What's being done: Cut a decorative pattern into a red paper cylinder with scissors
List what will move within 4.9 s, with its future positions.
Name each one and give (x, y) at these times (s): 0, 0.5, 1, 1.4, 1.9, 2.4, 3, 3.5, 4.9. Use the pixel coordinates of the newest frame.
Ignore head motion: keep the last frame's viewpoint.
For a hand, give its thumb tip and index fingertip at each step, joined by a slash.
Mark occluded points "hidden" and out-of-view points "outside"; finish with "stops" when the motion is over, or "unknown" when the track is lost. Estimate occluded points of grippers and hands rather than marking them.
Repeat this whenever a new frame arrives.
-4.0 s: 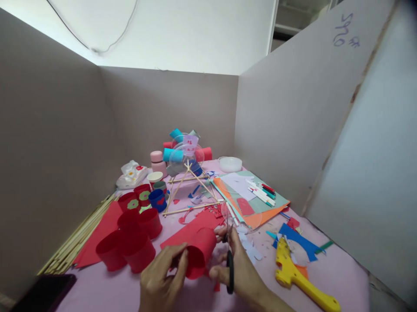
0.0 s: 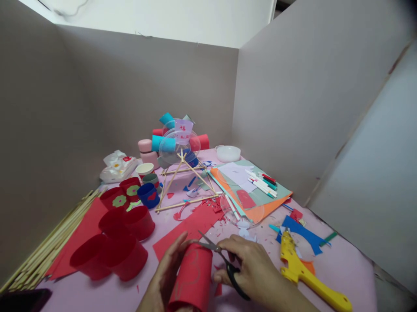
red paper cylinder: hidden (191, 276) (183, 267) (189, 262) (199, 273) (189, 265) (182, 258) (187, 263) (182, 268)
black-handled scissors: (223, 260) (226, 256) (223, 260) (224, 264) (223, 262) (230, 253) (224, 258) (224, 265) (225, 246)
right hand: (216, 277)/(216, 260) (215, 269)/(221, 264) (204, 281)/(208, 255) outside/(211, 249) (203, 306)/(210, 252) (211, 268)/(215, 242) (207, 275)/(212, 254) (205, 308)/(209, 251) (214, 254)/(210, 243)

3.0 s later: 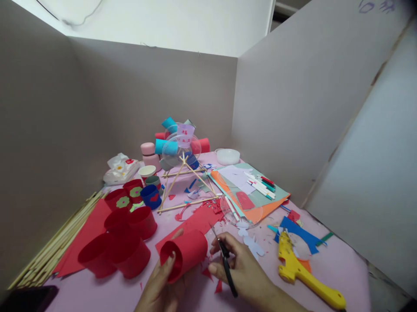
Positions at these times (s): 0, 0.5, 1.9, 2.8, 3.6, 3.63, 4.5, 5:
red paper cylinder: (184, 256) (189, 259) (184, 264) (177, 258) (184, 274) (184, 274) (182, 274) (185, 277)
black-handled scissors: (223, 255) (224, 260) (225, 244) (222, 251) (218, 264) (218, 264) stops
left hand: (175, 245)/(177, 232) (188, 254)/(180, 232) (167, 246)/(174, 231) (172, 246)/(168, 228) (166, 267)/(176, 232) (166, 268)/(177, 232) (165, 263)/(177, 234) (167, 267)/(178, 233)
right hand: (208, 271)/(213, 252) (206, 298)/(210, 248) (214, 251)/(211, 242) (206, 263)/(209, 249) (206, 284)/(209, 262) (206, 285)/(208, 261) (206, 292)/(209, 264) (204, 280)/(211, 268)

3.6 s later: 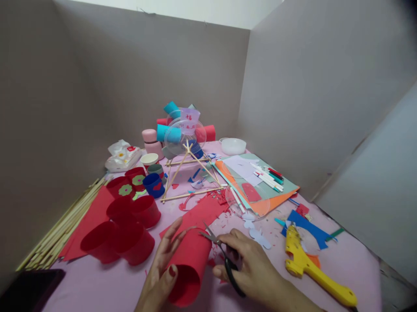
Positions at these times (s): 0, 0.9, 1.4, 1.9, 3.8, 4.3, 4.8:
right hand: (212, 276)/(213, 252) (211, 284)/(214, 256) (210, 272)/(216, 259) (211, 268)/(224, 269) (210, 269)/(226, 273) (210, 272)/(216, 263) (213, 270)/(219, 260)

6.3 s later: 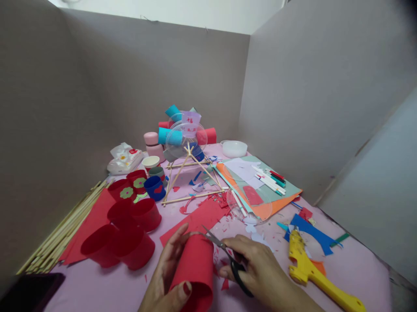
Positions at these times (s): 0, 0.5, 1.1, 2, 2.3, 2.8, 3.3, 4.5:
left hand: (184, 278)/(184, 229) (190, 296)/(192, 235) (177, 282)/(183, 229) (169, 271)/(180, 225) (170, 275)/(180, 226) (184, 292)/(191, 234) (173, 249)/(183, 224) (174, 272)/(177, 222)
right hand: (220, 274)/(220, 262) (223, 277)/(219, 261) (221, 265)/(223, 256) (216, 275)/(224, 272) (221, 270)/(222, 260) (224, 278)/(221, 264) (219, 281)/(218, 244) (219, 284)/(225, 268)

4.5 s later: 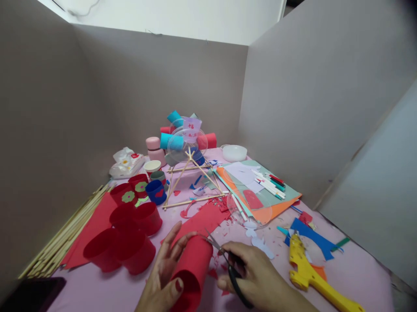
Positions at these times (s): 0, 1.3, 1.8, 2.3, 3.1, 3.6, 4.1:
red paper cylinder: (191, 274) (185, 270) (186, 270) (203, 276) (205, 277) (192, 272) (192, 272)
left hand: (176, 274)/(178, 226) (170, 257)/(174, 224) (172, 257)/(176, 227) (189, 271)/(186, 232) (205, 290)/(193, 232) (187, 274)/(183, 229) (189, 274)/(184, 230)
right hand: (220, 289)/(225, 273) (217, 284)/(219, 272) (215, 280)/(224, 275) outside/(216, 251) outside/(214, 257) (220, 292)/(225, 274) (219, 285)/(225, 276)

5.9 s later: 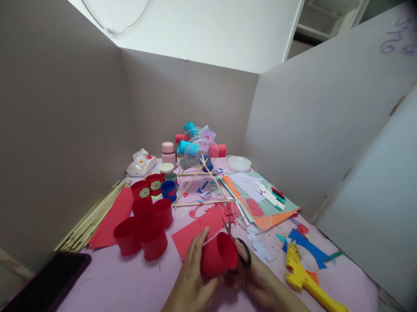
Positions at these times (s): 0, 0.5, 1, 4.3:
red paper cylinder: (218, 256) (203, 244) (205, 242) (181, 220)
black-handled scissors: (235, 243) (239, 229) (243, 235) (248, 250)
left hand: (220, 273)/(206, 230) (198, 246)/(212, 244) (201, 243)/(208, 238) (239, 310)/outside
right hand: (233, 237)/(225, 250) (236, 243)/(237, 225) (250, 248)/(244, 234) unknown

